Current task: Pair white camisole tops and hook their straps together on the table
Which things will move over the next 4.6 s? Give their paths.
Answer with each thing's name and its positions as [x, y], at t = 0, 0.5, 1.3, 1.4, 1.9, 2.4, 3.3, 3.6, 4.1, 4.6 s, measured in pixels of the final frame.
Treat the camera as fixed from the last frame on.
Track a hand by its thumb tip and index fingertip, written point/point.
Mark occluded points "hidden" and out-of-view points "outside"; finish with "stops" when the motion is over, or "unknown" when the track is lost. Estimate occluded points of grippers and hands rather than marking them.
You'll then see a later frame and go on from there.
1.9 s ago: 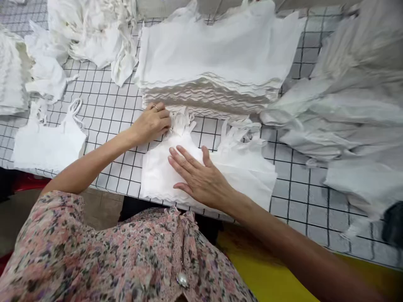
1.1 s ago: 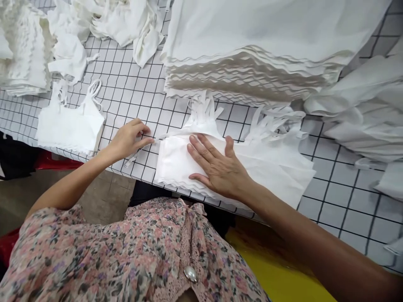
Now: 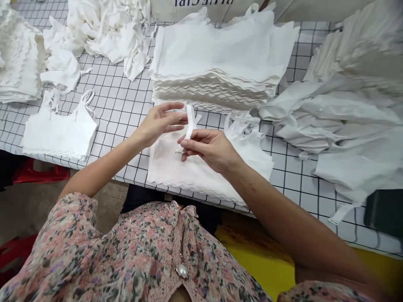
white camisole top: [211, 168] [210, 162] [212, 165] [212, 165] [212, 167] [211, 168] [217, 161] [217, 165] stops
left hand: [185, 115]/[185, 110] [190, 136]/[185, 139] [196, 150]/[188, 152] [196, 150]/[189, 152] [199, 149]/[189, 153] [195, 153]/[189, 157] [210, 146]/[203, 154] [200, 147]/[196, 150] [190, 162]/[187, 162] [192, 161]/[190, 163]
right hand: [180, 145]/[183, 148] [196, 126]/[200, 118] [196, 144]/[198, 148] [194, 144]/[197, 149] [193, 147]/[195, 151] [198, 151]/[199, 152] [203, 156]/[202, 149] [210, 147]/[211, 150] [209, 163]/[210, 166] [206, 168]/[205, 171]

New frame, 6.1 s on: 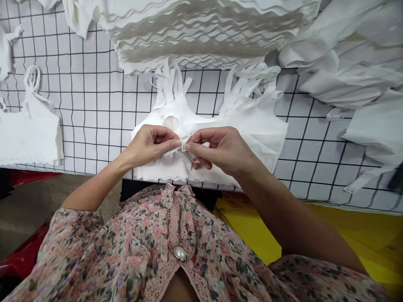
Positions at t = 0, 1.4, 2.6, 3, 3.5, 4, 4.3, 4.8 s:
white camisole top: [209, 147] [207, 149] [204, 150] [201, 154] [203, 153] stops
left hand: [185, 146]/[179, 148] [183, 146]/[173, 154] [157, 147]/[148, 150] [166, 117]/[170, 108] [179, 85]/[178, 89] [168, 44]/[166, 51] [144, 74]/[145, 71] [164, 169]/[162, 137]

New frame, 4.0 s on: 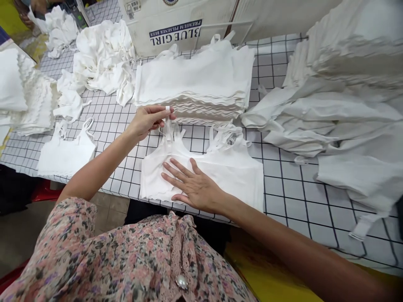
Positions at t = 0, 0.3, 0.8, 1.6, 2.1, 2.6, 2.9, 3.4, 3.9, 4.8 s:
left hand: [173, 112]/[172, 115] [159, 125]/[160, 124] [168, 193]/[167, 164] [157, 185]/[167, 166] [157, 166]/[158, 158] [163, 188]/[165, 187] [169, 189]/[177, 169] [209, 145]/[217, 146] [234, 146]/[230, 148] [230, 149]/[227, 152]
right hand: [170, 197]/[160, 174] [178, 189]/[170, 170] [209, 199]/[223, 170] [207, 206]/[203, 178] [245, 183]/[250, 172] [234, 209]/[230, 203] [228, 205]/[235, 178] [231, 138]/[231, 141] [245, 134]/[235, 136] [241, 150]/[242, 151]

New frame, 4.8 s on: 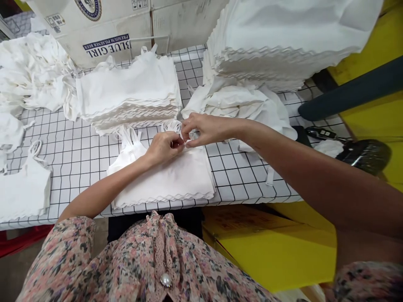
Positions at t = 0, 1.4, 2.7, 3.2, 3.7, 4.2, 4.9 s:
left hand: [180, 145]/[179, 149] [158, 93]/[161, 96] [178, 153]/[172, 155] [181, 152]/[179, 156] [175, 164]/[172, 162] [175, 164]/[177, 166] [177, 164]/[175, 167]
right hand: [188, 145]/[188, 145] [181, 145]/[183, 150] [175, 154]/[179, 157] [177, 151]/[178, 153] [180, 153]/[181, 156] [182, 157]/[179, 162] [178, 158]/[180, 162]

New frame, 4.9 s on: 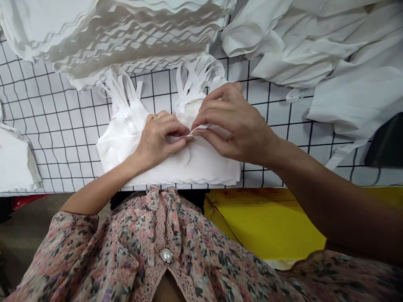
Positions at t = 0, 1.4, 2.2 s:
white camisole top: [171, 154] [166, 147] [166, 150]
left hand: [187, 135]/[184, 139] [185, 136]/[178, 138] [152, 166]/[152, 144]
right hand: [192, 130]/[193, 134] [207, 11]/[222, 21] [216, 168]/[228, 136]

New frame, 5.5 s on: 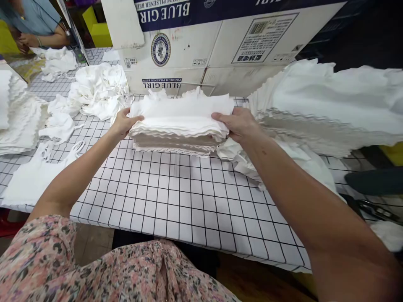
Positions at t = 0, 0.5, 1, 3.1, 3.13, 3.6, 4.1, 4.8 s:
white camisole top: hidden hidden hidden [199, 198] [194, 201] [187, 208] [189, 218] [200, 171]
left hand: [143, 119]/[137, 110] [167, 125]/[164, 104] [134, 128]/[136, 133] [183, 185]/[181, 185] [175, 187]/[173, 184] [158, 207]/[158, 203] [191, 232]/[182, 221] [159, 187]/[163, 188]

